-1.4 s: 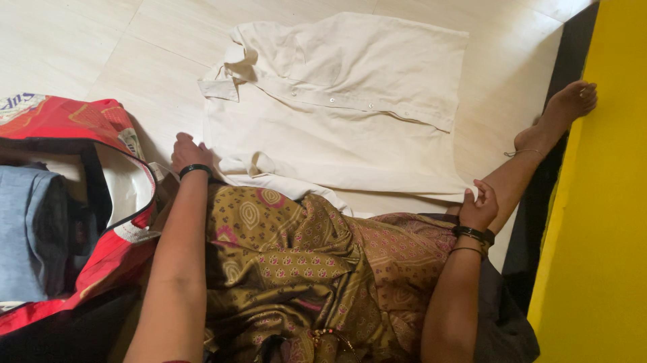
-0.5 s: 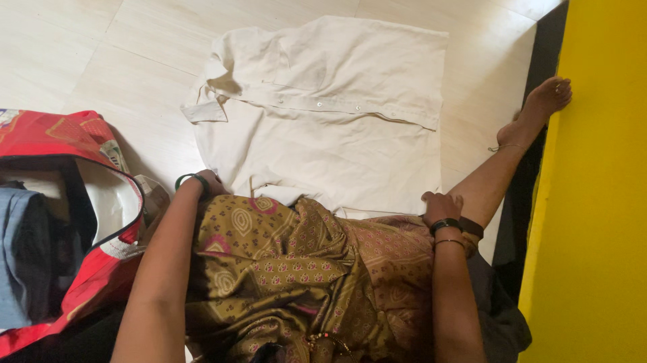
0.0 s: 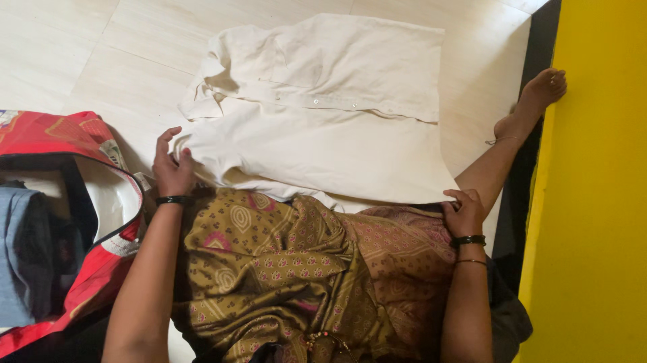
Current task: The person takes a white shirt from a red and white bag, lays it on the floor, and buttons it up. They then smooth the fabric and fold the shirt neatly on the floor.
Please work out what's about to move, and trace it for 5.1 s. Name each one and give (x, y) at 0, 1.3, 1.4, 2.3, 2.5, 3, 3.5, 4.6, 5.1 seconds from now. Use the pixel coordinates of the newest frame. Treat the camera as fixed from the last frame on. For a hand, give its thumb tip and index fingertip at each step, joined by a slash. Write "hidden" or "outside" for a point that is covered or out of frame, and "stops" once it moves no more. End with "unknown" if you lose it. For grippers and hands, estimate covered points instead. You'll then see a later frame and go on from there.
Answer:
white button-up shirt: (318, 116) (338, 208) (333, 191) (310, 94) (313, 106) (304, 105) (293, 108) (291, 126) (282, 125)
left hand: (190, 152)/(184, 135) (122, 166)/(134, 162) (154, 126)/(159, 124) (224, 96)/(209, 75) (219, 157)/(185, 139) (200, 121)/(199, 118) (182, 131)/(160, 153) (147, 130)/(124, 130) (226, 123)/(215, 104)
right hand: (449, 202)/(448, 192) (537, 213)/(540, 210) (519, 183)/(523, 180) (418, 124)/(424, 109) (435, 169)/(455, 153) (427, 179)/(440, 163) (402, 198)/(394, 193) (442, 158)/(442, 157) (414, 151)/(419, 147)

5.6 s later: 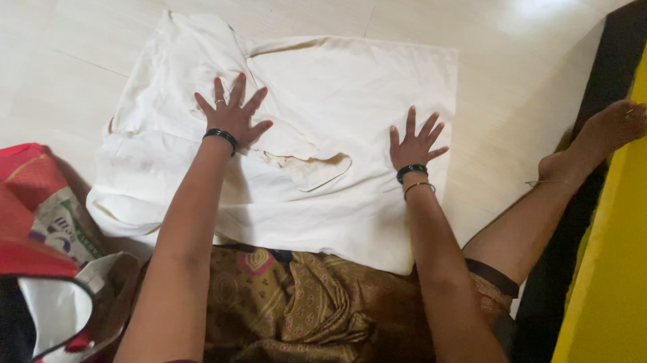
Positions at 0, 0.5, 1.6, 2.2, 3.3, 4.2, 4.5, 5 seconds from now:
white button-up shirt: (288, 146) (285, 106) (307, 123) (306, 156) (286, 151) (300, 133) (303, 135) (297, 133)
left hand: (272, 124)/(263, 87) (253, 17)/(236, 15) (130, 206)/(154, 192) (144, 330)/(118, 289) (181, 161)/(152, 146) (270, 206)/(254, 164) (247, 208)/(206, 162) (296, 170)/(272, 139)
right hand: (392, 127)/(413, 107) (413, 57)/(441, 34) (437, 192)/(438, 190) (447, 237)/(440, 218) (331, 152)/(354, 131) (294, 208)/(299, 181) (423, 204)/(443, 187) (294, 174)/(300, 147)

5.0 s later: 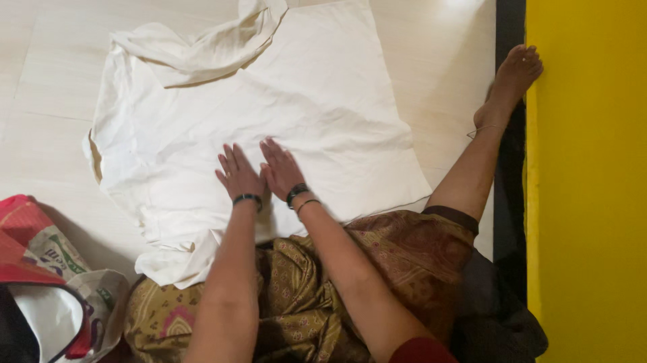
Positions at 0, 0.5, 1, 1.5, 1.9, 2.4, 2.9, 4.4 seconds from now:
left hand: (266, 166)/(238, 142) (187, 177)/(150, 166) (213, 160)/(190, 139) (210, 158)/(184, 139) (208, 162)/(181, 140) (269, 186)/(257, 160) (201, 194)/(164, 188) (277, 209)/(261, 183)
right hand: (263, 168)/(263, 143) (376, 136)/(397, 122) (299, 133)/(304, 109) (255, 170)/(266, 143) (346, 169)/(360, 147) (280, 195)/(280, 171) (365, 185)/(386, 168) (354, 170)/(368, 149)

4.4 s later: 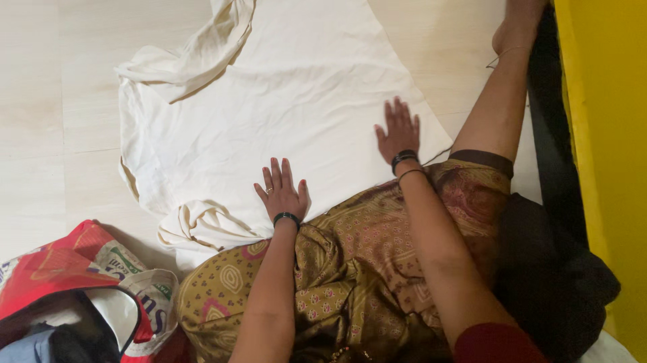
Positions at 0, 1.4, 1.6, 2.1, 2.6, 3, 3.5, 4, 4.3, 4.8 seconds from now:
white button-up shirt: (275, 116) (272, 112) (272, 112) (268, 114) (257, 118) (257, 110) (271, 111) (278, 120) (270, 122) (274, 126)
left hand: (303, 180)/(283, 158) (304, 178)/(285, 154) (305, 177)/(287, 154) (304, 177)/(285, 154) (301, 175)/(281, 153) (301, 171)/(282, 149) (282, 171)/(261, 151) (264, 159)/(240, 144) (288, 153)/(269, 131) (209, 165)/(175, 155)
right hand: (372, 127)/(383, 102) (382, 90)/(393, 62) (358, 113)/(370, 84) (397, 99)/(413, 76) (331, 160)/(334, 135) (372, 131)/(390, 109) (342, 149)/(348, 122) (348, 150)/(356, 124) stops

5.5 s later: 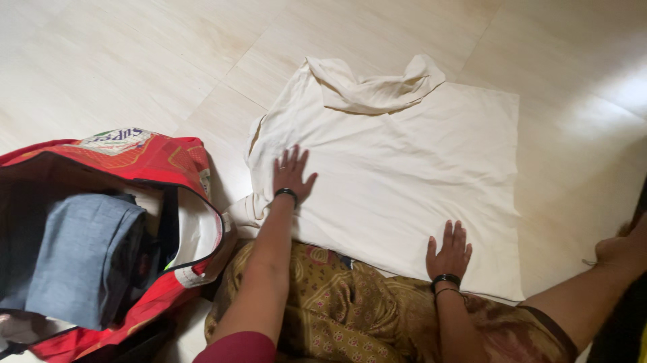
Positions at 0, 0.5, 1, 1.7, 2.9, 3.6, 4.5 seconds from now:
white button-up shirt: (384, 176) (384, 179) (367, 181) (383, 171) (381, 160) (387, 162) (388, 171)
left hand: (316, 174)/(304, 149) (355, 192)/(350, 164) (301, 171)/(275, 153) (328, 180)/(320, 157) (317, 177)/(301, 152) (315, 177)/(300, 152) (363, 221)/(355, 196)
right hand: (431, 238)/(450, 221) (432, 231)/(448, 214) (420, 229)/(437, 212) (363, 187)/(371, 165) (483, 196)/(509, 184) (423, 224)/(443, 204) (420, 236)/(437, 216)

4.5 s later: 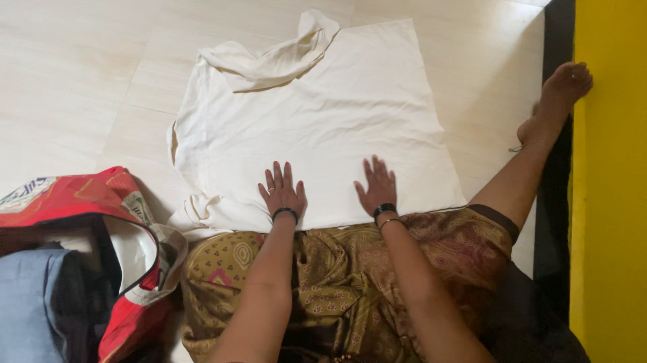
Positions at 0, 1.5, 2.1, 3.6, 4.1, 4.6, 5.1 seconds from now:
white button-up shirt: (308, 131) (317, 127) (326, 127) (321, 133) (317, 107) (327, 101) (320, 108)
left hand: (300, 183)/(286, 163) (283, 162)/(262, 143) (269, 219)/(232, 188) (204, 225)/(184, 202) (208, 131)/(191, 125) (205, 123)/(192, 112) (240, 185)/(222, 184)
right hand: (355, 181)/(365, 159) (412, 149)/(428, 128) (452, 179)/(467, 164) (488, 166)/(494, 160) (455, 124)/(457, 119) (460, 134)/(468, 120) (445, 158)/(459, 159)

